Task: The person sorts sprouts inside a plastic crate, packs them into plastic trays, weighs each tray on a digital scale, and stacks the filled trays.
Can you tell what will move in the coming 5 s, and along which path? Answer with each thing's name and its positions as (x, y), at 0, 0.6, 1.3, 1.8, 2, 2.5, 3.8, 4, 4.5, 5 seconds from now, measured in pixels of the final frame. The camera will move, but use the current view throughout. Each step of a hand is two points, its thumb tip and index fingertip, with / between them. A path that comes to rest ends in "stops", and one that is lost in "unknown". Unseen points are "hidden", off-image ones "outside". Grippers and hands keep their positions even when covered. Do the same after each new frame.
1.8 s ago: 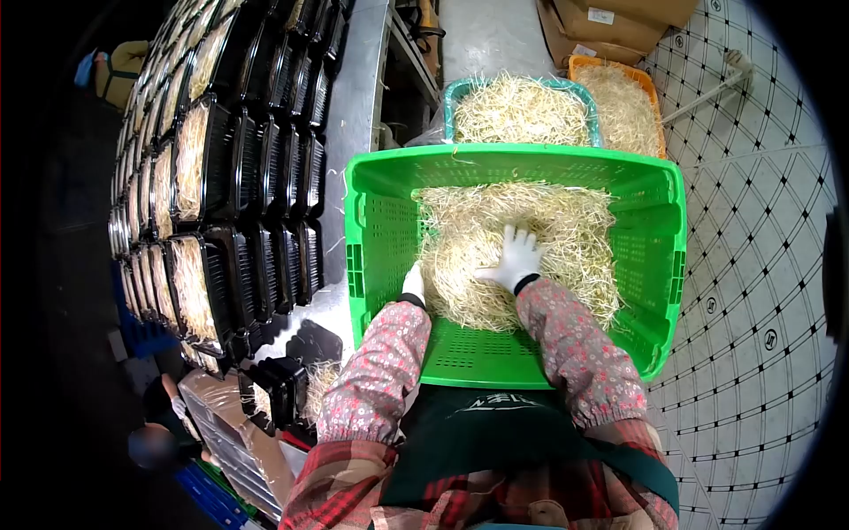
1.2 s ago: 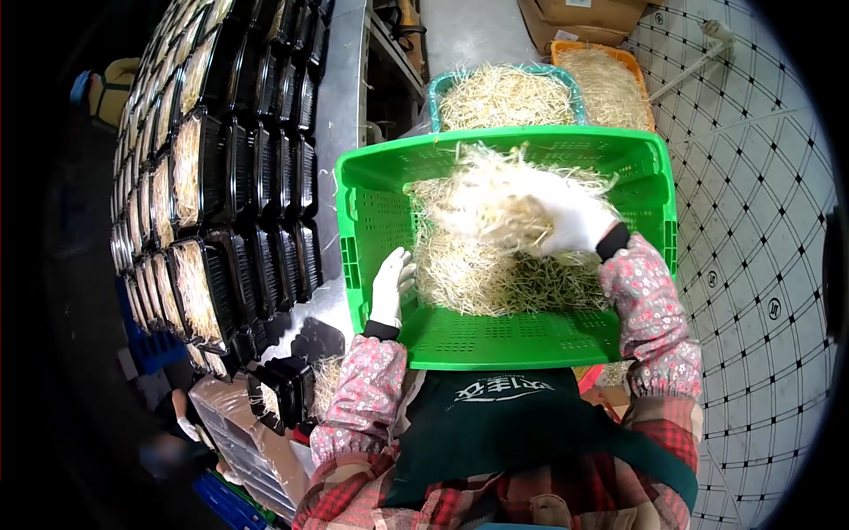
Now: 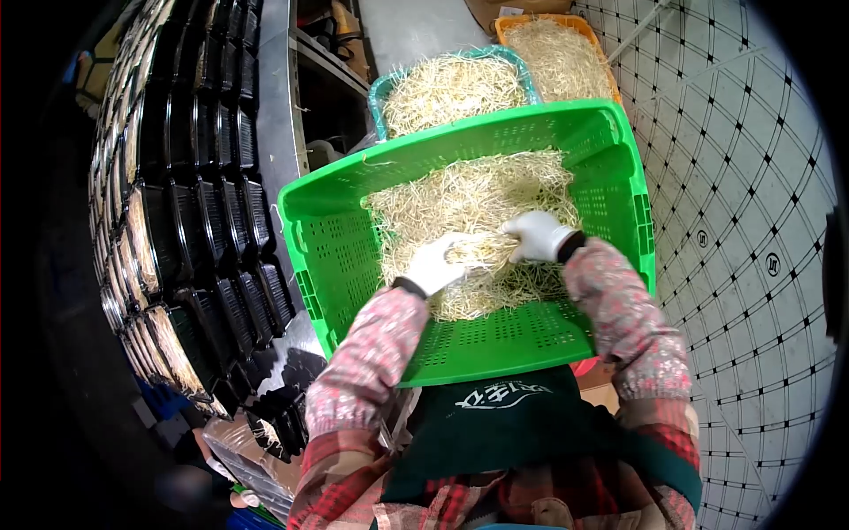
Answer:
handful of bean sprouts: hidden hidden hidden hidden hidden (464, 247) (444, 263) (432, 270) (455, 260) (444, 244)
left hand: (469, 271)/(461, 234) (456, 294)/(450, 253) (466, 314)/(452, 264) (464, 279)/(447, 245) (451, 287)/(443, 262) (457, 276)/(446, 219) (432, 265)/(426, 253) (394, 287)/(389, 269) (288, 458)/(274, 463) (278, 454)/(276, 456)
right hand: (510, 258)/(507, 237) (515, 282)/(496, 246) (512, 304)/(499, 254) (504, 261)/(491, 235) (526, 236)/(513, 215) (487, 269)/(470, 199) (456, 279)/(441, 211) (455, 277)/(447, 232) (472, 274)/(459, 235) (462, 264)/(450, 229)

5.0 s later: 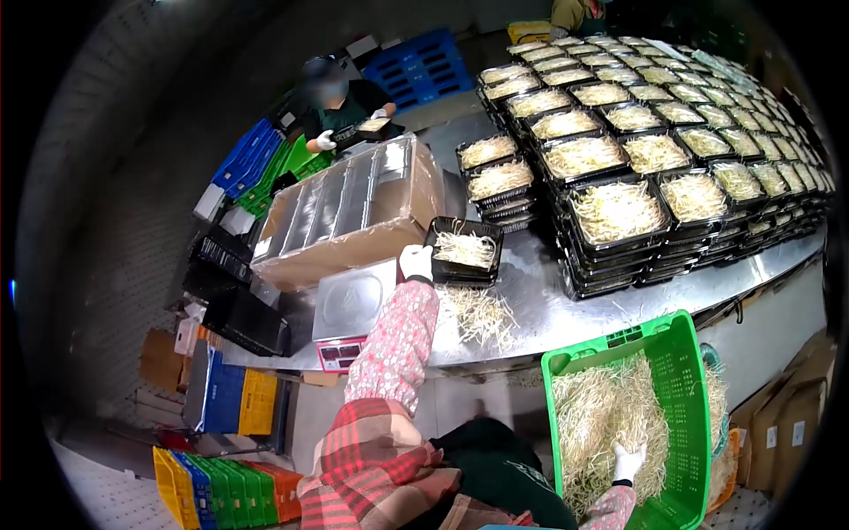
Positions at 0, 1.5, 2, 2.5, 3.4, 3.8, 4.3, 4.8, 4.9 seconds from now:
black plastic tray: (464, 248) (351, 288) (350, 285) (353, 283) (352, 286) (355, 283) (350, 279) (355, 281) (348, 279)
handful of bean sprouts: (629, 429) (348, 287) (352, 285) (358, 282) (356, 285) (361, 280) (352, 279) stops
left hand: (430, 247)/(426, 244) (344, 288)/(344, 274) (348, 288)/(346, 270) (348, 286)/(347, 273) (357, 303)/(346, 275) (365, 295)/(359, 278) (342, 289)/(326, 261) (371, 288)/(367, 271) (364, 287)/(356, 263)
right hand: (615, 444)/(637, 432) (342, 281)/(343, 253) (363, 302)/(358, 260) (383, 266)/(387, 260) (377, 304)/(362, 261) (384, 273)/(388, 268) (406, 270)/(413, 234) (385, 276)/(386, 273) (404, 253)/(404, 251)

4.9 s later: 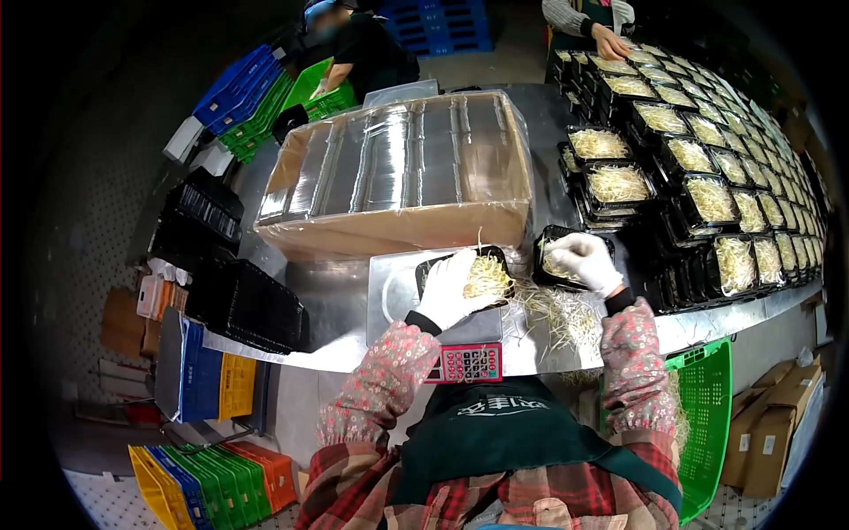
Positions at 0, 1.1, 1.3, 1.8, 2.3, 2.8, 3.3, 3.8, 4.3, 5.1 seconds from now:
clear plastic lid: hidden hidden hidden hidden (482, 167) (460, 198) (461, 289) (464, 253) (462, 288) (464, 280)
left hand: (489, 293)/(473, 257) (483, 297)/(461, 256) (461, 300)/(425, 251) (471, 275)/(470, 271) (449, 274)/(441, 252) (308, 277)/(357, 264) (393, 270)/(397, 252) (400, 283)/(375, 255) (431, 315)/(407, 282) (425, 273)/(421, 269)
right hand: (555, 259)/(551, 255) (475, 240)/(477, 237) (466, 250)/(460, 245) (460, 281)/(476, 251) (477, 191)/(484, 174) (479, 175)/(474, 176) (488, 303)/(493, 301) (540, 255)/(529, 227) (509, 289)/(510, 250) (492, 248)/(493, 251)

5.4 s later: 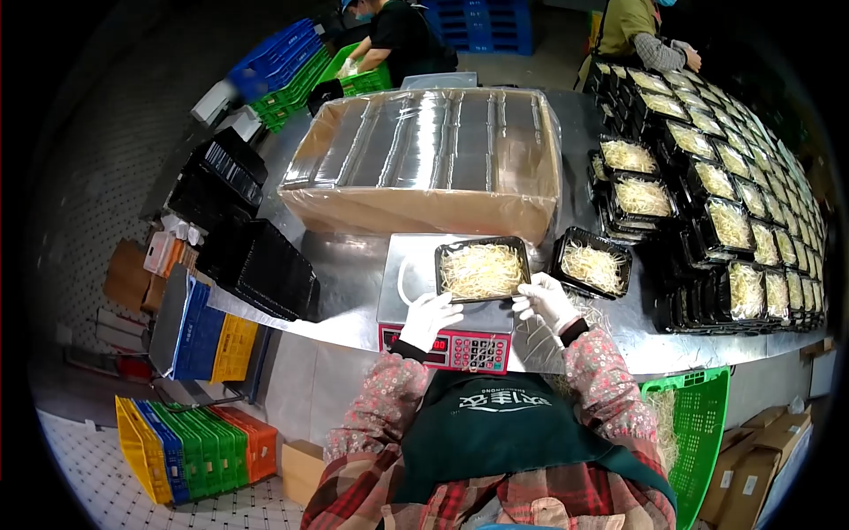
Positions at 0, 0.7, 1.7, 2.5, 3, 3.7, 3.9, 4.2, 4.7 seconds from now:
black plastic tray: (482, 270) (474, 263) (636, 142) stops
clear plastic lid: (482, 268) (475, 261) (636, 140) stops
handful of bean sprouts: (482, 270) (474, 264) (636, 141) stops
left hand: (440, 295)/(444, 294) (481, 293)/(487, 290) (481, 296)/(487, 296) (568, 355)/(584, 324) (662, 436)/(692, 422) (636, 423)/(650, 423) (628, 427)/(653, 429) (640, 418)/(641, 417) (630, 440)/(656, 440)
right hand: (521, 286)/(529, 286) (441, 251)/(452, 222) (648, 150)/(650, 157) (684, 457)/(684, 451) (641, 479)/(658, 484) (642, 463)/(646, 460) (625, 459)/(655, 453) (650, 469)/(652, 467) (638, 469)/(663, 463)

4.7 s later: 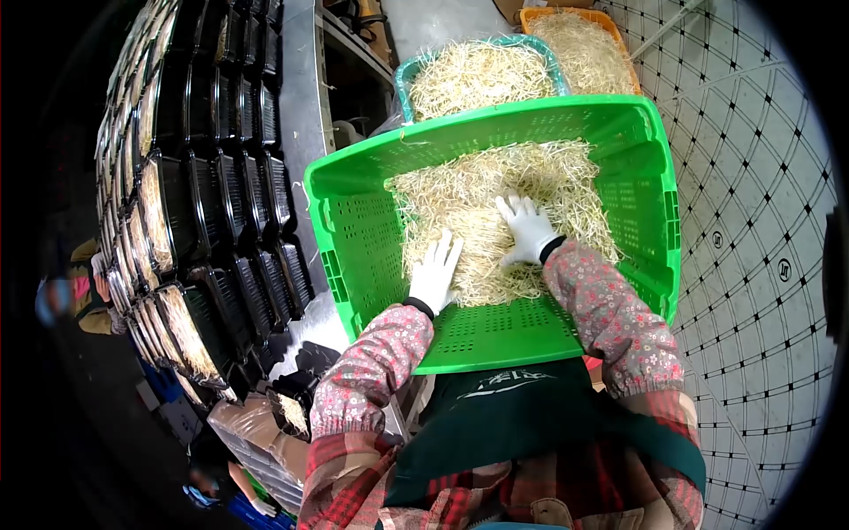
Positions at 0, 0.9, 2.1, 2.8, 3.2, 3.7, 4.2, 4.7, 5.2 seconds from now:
black plastic tray: (292, 413) (292, 413) (291, 413) (318, 470) (338, 492) (338, 494) (337, 508) (340, 492) (337, 493)
handful of bean sprouts: (480, 252) (482, 255) (477, 234) (313, 503) (342, 496) (338, 495) (337, 508) (336, 489) (333, 489)
left hand: (459, 293)/(459, 241) (467, 263)/(469, 244) (298, 441)/(301, 441) (328, 486)/(320, 483) (348, 506)/(340, 508) (343, 498)/(330, 498) outside (340, 494)/(329, 492) (342, 491)/(321, 492)
right hand: (506, 266)/(502, 196) (510, 200)/(508, 190) (487, 253)/(472, 225) (312, 497)/(301, 497) (345, 494)/(335, 494) (347, 493)/(326, 494) (301, 494)/(284, 493) (335, 478)/(318, 478) (295, 492)/(292, 489)

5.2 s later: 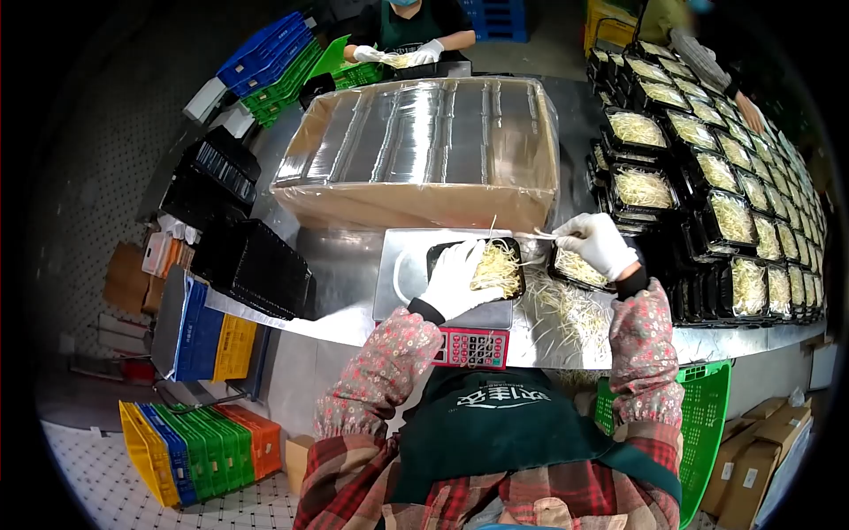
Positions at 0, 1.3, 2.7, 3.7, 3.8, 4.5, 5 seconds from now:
clear plastic lid: hidden hidden (516, 149) (469, 236) (474, 256) (474, 266) (475, 273)
left hand: (498, 292)/(484, 244) (485, 280)/(466, 240) (407, 312)/(406, 298) (377, 237)/(408, 223) (421, 242)/(430, 224) (440, 253)/(437, 247) (433, 258)/(436, 252)
right hand: (561, 243)/(559, 237) (503, 156)/(507, 141) (508, 162)/(516, 143) (513, 273)/(499, 262) (499, 281)/(484, 269) (513, 248)/(512, 238) (497, 243)/(499, 243)

